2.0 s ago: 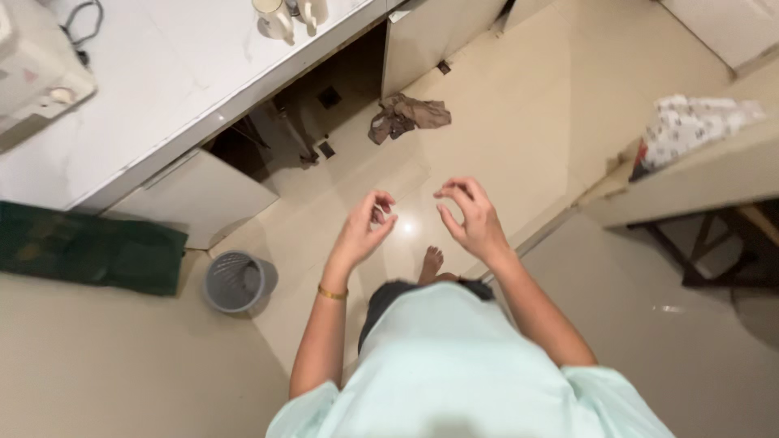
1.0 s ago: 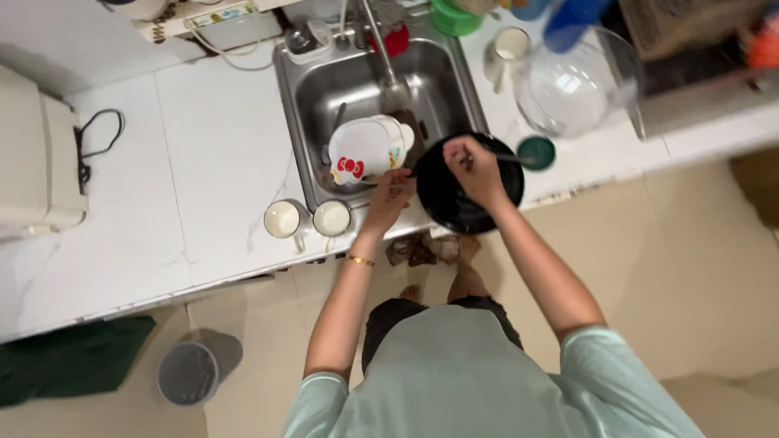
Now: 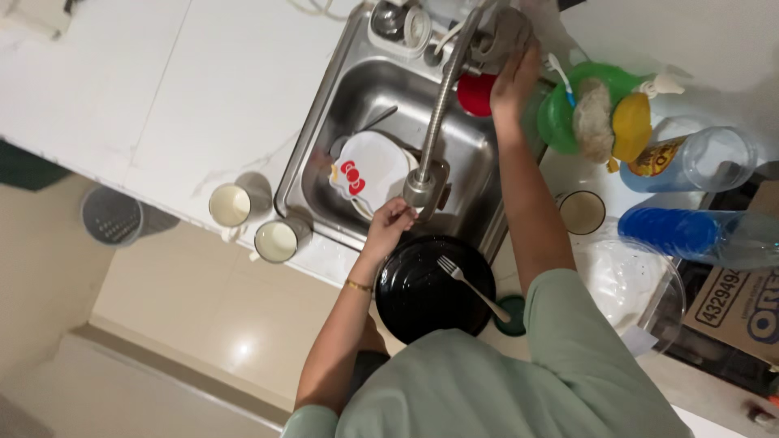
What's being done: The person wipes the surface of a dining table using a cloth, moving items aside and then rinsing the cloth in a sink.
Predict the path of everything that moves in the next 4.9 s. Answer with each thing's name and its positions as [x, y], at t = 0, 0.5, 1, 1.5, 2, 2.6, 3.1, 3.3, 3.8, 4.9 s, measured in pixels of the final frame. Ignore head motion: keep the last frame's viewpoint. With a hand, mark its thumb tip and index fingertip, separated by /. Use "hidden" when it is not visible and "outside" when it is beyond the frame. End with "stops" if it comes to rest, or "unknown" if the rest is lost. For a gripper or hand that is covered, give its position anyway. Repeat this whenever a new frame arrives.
gray cleaning cloth: [503, 36] [472, 74] [402, 185] [409, 197] [410, 195] [408, 193] hidden hidden hidden [137, 353]
left hand: [412, 211]/[413, 211] [417, 205]/[421, 204] [404, 175]/[405, 166] [419, 199]/[410, 185] [390, 181]/[403, 175] [417, 187]/[409, 181] [431, 182]/[422, 178] [420, 181]/[418, 174] [398, 180]/[401, 173] [133, 387]/[119, 370]
right hand: [513, 50]/[518, 41] [480, 77]/[476, 64] [400, 203]/[401, 175] [427, 182]/[422, 174] [425, 179]/[416, 173] [481, 63]/[467, 83] [425, 171]/[419, 175] [418, 174]/[411, 174] [398, 188]/[401, 185] [108, 369]/[115, 360]

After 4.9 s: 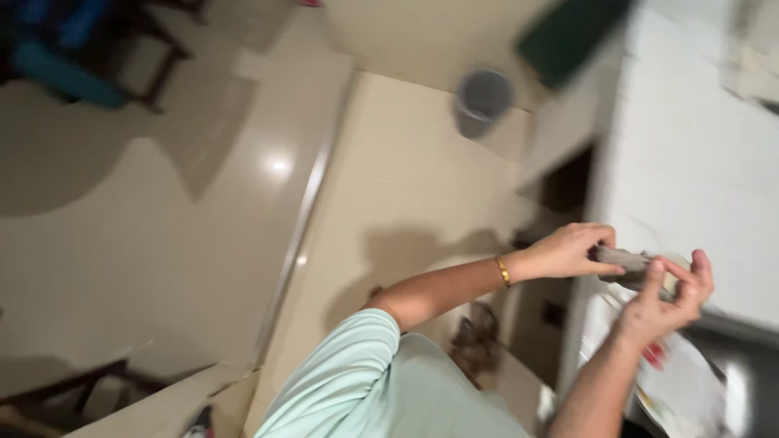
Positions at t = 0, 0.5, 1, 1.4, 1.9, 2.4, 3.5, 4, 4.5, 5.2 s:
gray cleaning cloth: [627, 262] [372, 84] outside outside outside outside outside outside outside outside
left hand: [618, 271]/[607, 246] [367, 69]/[366, 66] outside outside outside outside outside outside outside outside
right hand: [653, 262]/[659, 265] [397, 56]/[398, 56] outside outside outside outside outside outside outside outside

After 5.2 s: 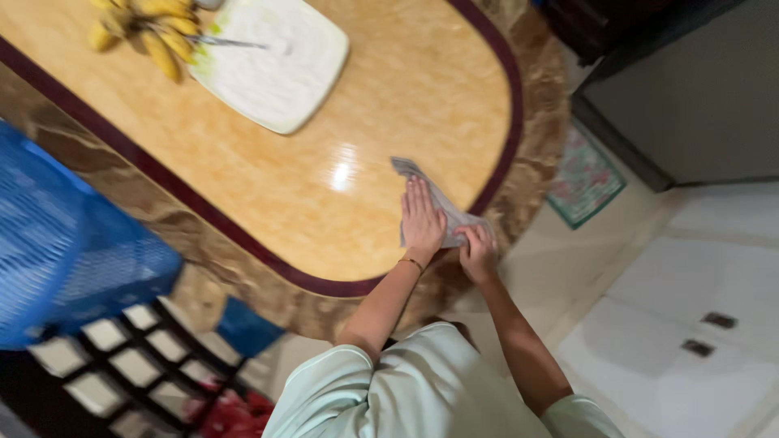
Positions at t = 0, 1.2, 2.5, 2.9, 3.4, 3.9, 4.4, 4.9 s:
gray cleaning cloth: [443, 213] [491, 33] outside [464, 9] [475, 39] [549, 164] [500, 362] outside
left hand: [439, 209]/[420, 179] [483, 22]/outside [513, 4]/[491, 4] [504, 62]/[492, 61] [510, 64]/[500, 63] [546, 175]/[532, 185] [505, 364]/[482, 363] outside
right hand: [465, 243]/[458, 232] [517, 55]/[523, 16] outside outside [472, 28]/[459, 25] [528, 169]/[515, 169] [520, 385]/[505, 380] outside

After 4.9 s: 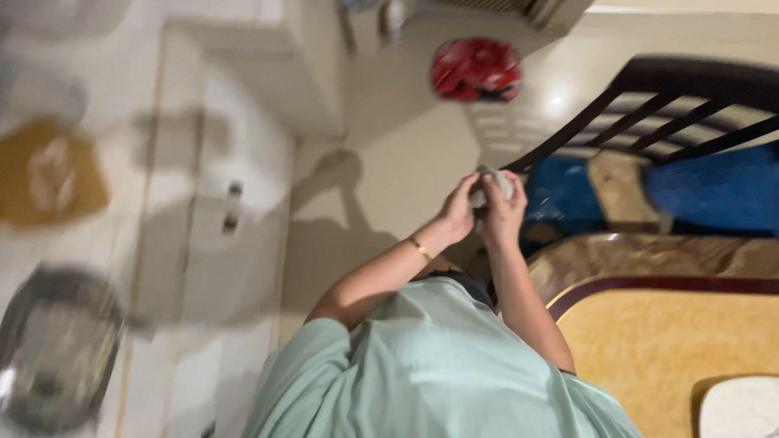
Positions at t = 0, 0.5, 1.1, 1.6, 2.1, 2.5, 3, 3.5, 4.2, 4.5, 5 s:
gray cleaning cloth: [491, 189] [579, 0] outside outside outside outside outside outside outside outside outside
left hand: [474, 175]/[490, 177] outside outside outside outside outside outside outside outside outside outside
right hand: [489, 179]/[497, 176] outside outside outside outside outside outside outside outside outside outside

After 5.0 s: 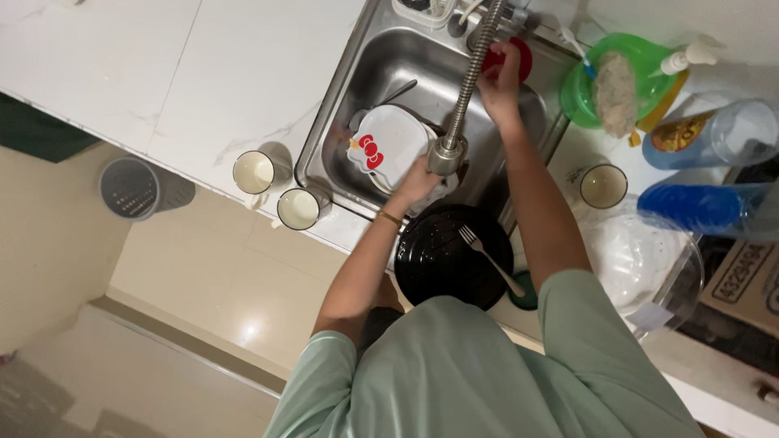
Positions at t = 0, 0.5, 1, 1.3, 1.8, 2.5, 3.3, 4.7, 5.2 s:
gray cleaning cloth: [438, 185] [414, 167] [438, 169] [448, 179] [432, 172] [478, 157] [498, 173] [566, 187] [540, 187]
translucent blue soap container with yellow label: [710, 135] [710, 135] [710, 135] [710, 135] [710, 135] [710, 135] [710, 135] [689, 121] [619, 118]
metal tap handle: [517, 21] [518, 26] [518, 26] [518, 26] [523, 16] [503, 36] stops
left hand: [444, 175]/[451, 162] [400, 148]/[406, 147] [426, 153]/[448, 146] [423, 155]/[432, 158] [437, 160]/[438, 158] [471, 146]/[468, 143] [487, 146]/[492, 155] [552, 161]/[567, 161] [524, 161]/[543, 155]
right hand: [475, 73]/[491, 48] [430, 153]/[428, 139] [469, 130]/[454, 122] [478, 107]/[474, 110] [513, 13]/[504, 34] [492, 145]/[477, 155] [515, 158]/[506, 158] [668, 167]/[742, 129] [605, 174]/[676, 124]

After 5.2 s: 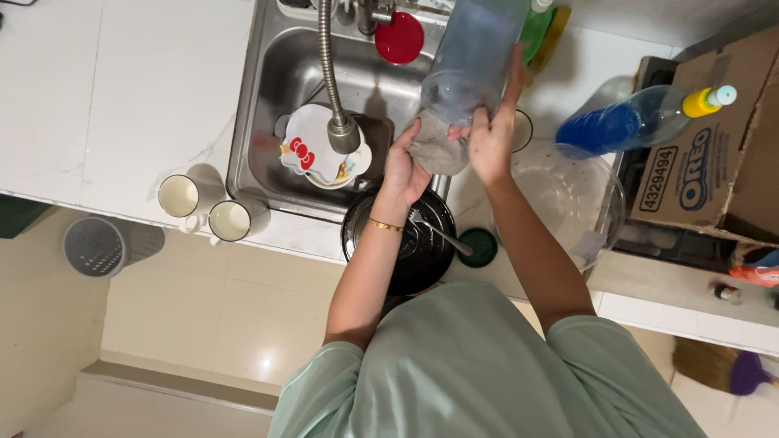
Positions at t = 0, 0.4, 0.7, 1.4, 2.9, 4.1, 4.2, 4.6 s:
gray cleaning cloth: [438, 144] [435, 148] [431, 148] [408, 144] [334, 157] [374, 155] [367, 150] [345, 139]
translucent blue soap container with yellow label: [472, 58] [464, 64] [459, 69] [466, 77] [486, 91] stops
left hand: [415, 122]/[433, 113] [411, 127]/[433, 118] [407, 125]/[429, 116] [403, 113]/[404, 134] [322, 135]/[336, 135] [364, 141]/[363, 128] [352, 134]/[352, 126] [343, 135]/[356, 129]
right hand: [483, 115]/[519, 50] [476, 119]/[508, 51] [471, 119]/[502, 56] [496, 92]/[491, 78] [412, 110]/[399, 94] [387, 110]/[368, 119] [385, 113]/[367, 123] [346, 116]/[346, 116]

